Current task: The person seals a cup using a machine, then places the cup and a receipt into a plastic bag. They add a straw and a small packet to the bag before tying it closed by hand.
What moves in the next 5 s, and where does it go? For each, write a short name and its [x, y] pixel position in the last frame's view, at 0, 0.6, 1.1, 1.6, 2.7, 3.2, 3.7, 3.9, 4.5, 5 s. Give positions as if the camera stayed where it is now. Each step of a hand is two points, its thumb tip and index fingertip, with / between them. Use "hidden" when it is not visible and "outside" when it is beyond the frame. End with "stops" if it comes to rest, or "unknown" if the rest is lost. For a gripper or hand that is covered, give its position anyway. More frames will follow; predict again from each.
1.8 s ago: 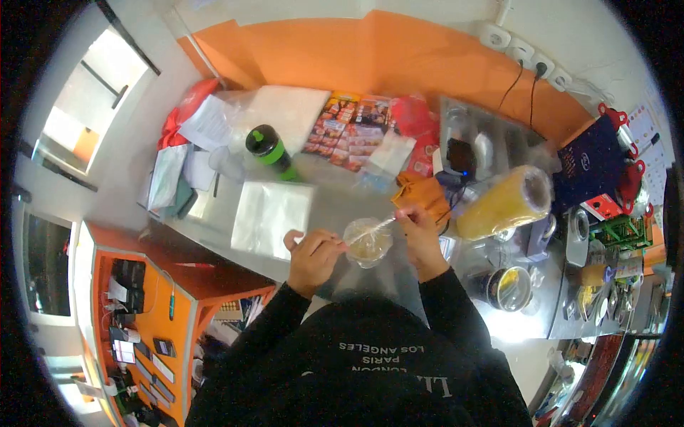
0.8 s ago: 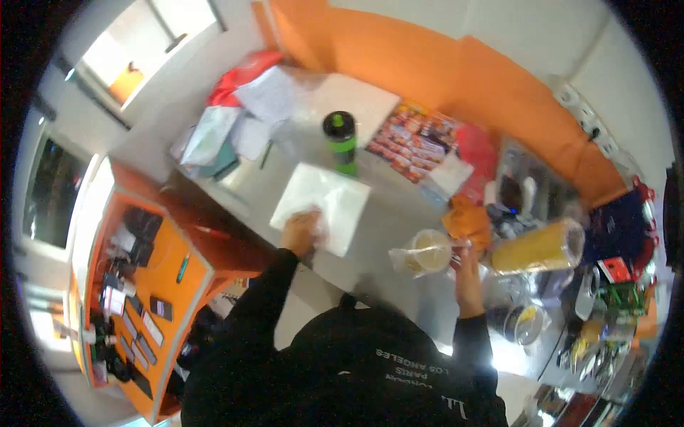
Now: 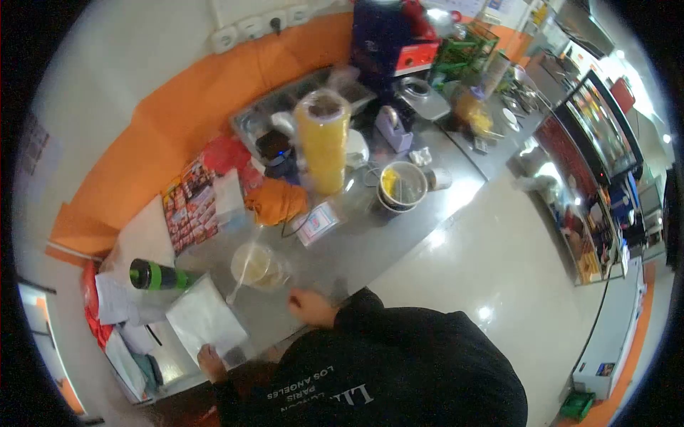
clear plastic carrier bag: [206, 319] [204, 322] [221, 353] [215, 378] [411, 291] [413, 275] [405, 262] [405, 262] [413, 291] [421, 268]
left hand: [212, 348]/[208, 344] [209, 357]/[210, 357] [260, 380]/[259, 378] outside/[186, 420] [414, 297]/[407, 298] [407, 271]/[399, 269] [406, 262]/[402, 262] [396, 273]/[398, 276] [382, 345]/[374, 340] [438, 254]/[425, 250]
right hand: [289, 306]/[292, 302] [240, 347]/[224, 339] [227, 338]/[215, 324] [200, 322]/[193, 356] [427, 289]/[420, 290] [409, 264]/[418, 266] [402, 253]/[410, 261] [421, 255]/[423, 253] [453, 227]/[449, 222] [446, 178]/[440, 174]

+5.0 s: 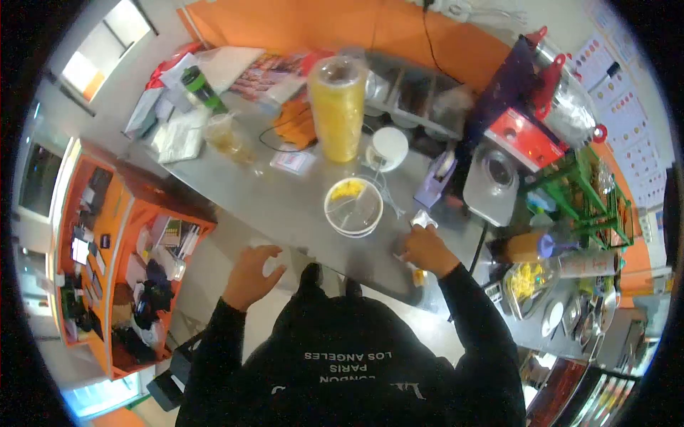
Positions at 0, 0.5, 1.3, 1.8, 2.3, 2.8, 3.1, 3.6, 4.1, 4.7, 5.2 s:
clear plastic carrier bag: [280, 267] [278, 241] [298, 222] hidden hidden hidden hidden [390, 260] [319, 268] [273, 232] [273, 216]
white paper receipt: [407, 256] [348, 204] [366, 225] [379, 236] [390, 245] [398, 253] [398, 253] [410, 240] [401, 272] [359, 211] [372, 222]
left hand: [281, 270]/[278, 252] [331, 222]/[324, 205] [357, 235]/[357, 215] [417, 212]/[422, 218] [418, 197]/[429, 201] [431, 202]/[431, 202] [429, 200]/[425, 202] [383, 224]/[384, 218] [279, 246]/[282, 241] [240, 186]/[240, 177] [244, 177]/[247, 169]
right hand: [406, 260]/[408, 251] [365, 187]/[373, 185] [436, 183]/[435, 187] [422, 232]/[420, 235] [413, 245]/[413, 250] [408, 280]/[403, 287] [406, 279]/[402, 285] [420, 301]/[425, 288] [404, 263]/[397, 245] [350, 186]/[341, 163] [351, 179]/[347, 155]

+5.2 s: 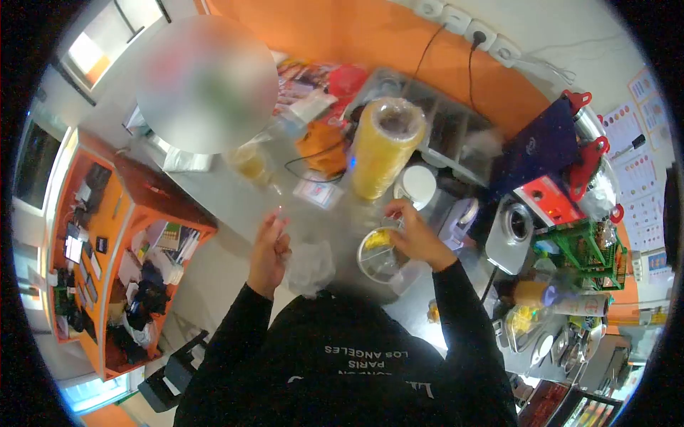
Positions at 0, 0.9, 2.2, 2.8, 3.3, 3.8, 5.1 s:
clear plastic carrier bag: [309, 266] [338, 297] [321, 272] [322, 270] [325, 271] [335, 274] [338, 264]
white paper receipt: [407, 276] [414, 307] [388, 253] [388, 239] [390, 250] stops
left hand: [278, 222]/[278, 209] [320, 299]/[324, 269] [299, 246]/[301, 217] [302, 241]/[307, 218] [307, 252]/[313, 227] [326, 246]/[323, 227] [360, 225]/[352, 210]
right hand: [391, 233]/[390, 209] [426, 307]/[421, 281] [392, 235]/[397, 211] [394, 245]/[405, 215] [399, 270]/[408, 244] [420, 256]/[417, 257] [408, 275]/[415, 280]

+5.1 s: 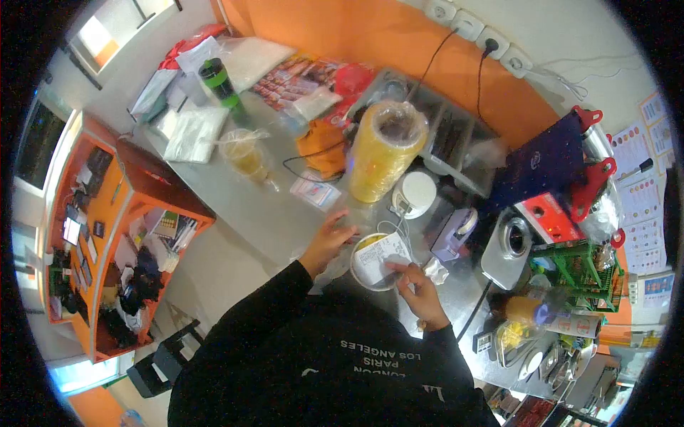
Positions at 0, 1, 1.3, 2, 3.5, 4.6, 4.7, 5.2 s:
clear plastic carrier bag: [329, 267] [295, 255] [293, 260] [298, 262] [328, 286] [272, 263] [280, 259] [320, 277]
white paper receipt: [382, 258] [382, 258] [384, 257] [383, 259] [376, 259] hidden hidden [451, 294]
lidded paper bowl of yellow food: [377, 262] [377, 262] [380, 263] [379, 266] [378, 266] [428, 293] [432, 294] [448, 297]
left hand: [353, 230]/[348, 213] [373, 247]/[373, 233] [380, 264]/[377, 240] [381, 267]/[378, 246] [358, 249]/[354, 250] [258, 258]/[254, 234] [277, 262]/[276, 239] [405, 290]/[410, 282]
right hand: [399, 284]/[405, 290] [396, 295]/[405, 300] [398, 295]/[404, 300] [391, 288]/[393, 279] [410, 276]/[412, 269] [412, 311]/[440, 274] [417, 309]/[444, 274] [453, 237]/[449, 242]

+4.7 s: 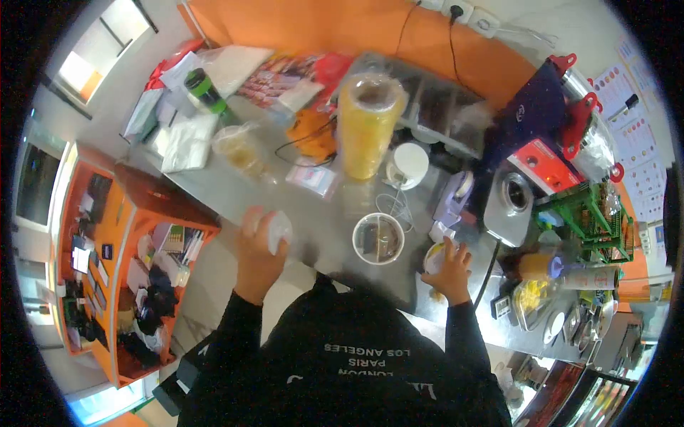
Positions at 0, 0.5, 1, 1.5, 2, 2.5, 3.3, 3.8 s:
clear plastic carrier bag: [280, 235] [323, 251] [380, 257] [385, 256] [358, 251] [315, 236] [320, 238] [311, 232]
lidded paper bowl of yellow food: [440, 259] [456, 262] stops
left hand: [278, 239]/[273, 215] [409, 253]/[413, 246] [443, 218]/[442, 226] [450, 223]/[445, 228] [423, 203]/[420, 206] [362, 187]/[364, 190] [390, 218]/[389, 221] [382, 223]/[379, 220]
right hand: [427, 277]/[449, 237] [452, 201]/[450, 207] [431, 266]/[424, 271] [424, 284]/[418, 289] [410, 281]/[406, 286] [372, 276]/[370, 278] [374, 268]/[376, 267] [376, 273]/[384, 269]

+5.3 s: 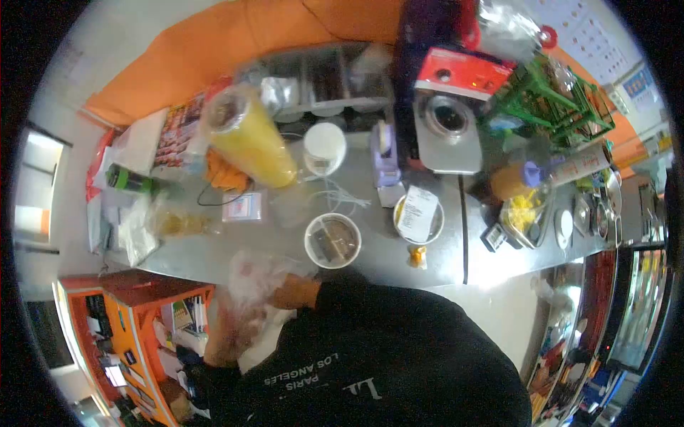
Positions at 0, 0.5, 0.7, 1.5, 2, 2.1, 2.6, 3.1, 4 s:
clear plastic carrier bag: [256, 286] [258, 300] [260, 281] [261, 257] [265, 259] [267, 259] [266, 251] stops
clear packet of white plastic spoons: [279, 94] [279, 94] [279, 94] [279, 94] [274, 65] [273, 58] [283, 75] [278, 69] [277, 67]
left hand: [242, 304]/[255, 301] [215, 306]/[217, 305] [224, 300]/[220, 292] [229, 293]/[213, 277] [227, 283]/[214, 270] [228, 279]/[214, 268] [229, 267]/[222, 263] stops
right hand: [259, 296]/[250, 278] [284, 317]/[273, 280] [291, 297]/[283, 275] [284, 78]/[286, 76] [286, 47]/[287, 46] [287, 41]/[288, 40] [289, 55]/[295, 56] [290, 45]/[289, 49] [289, 47]/[291, 44]

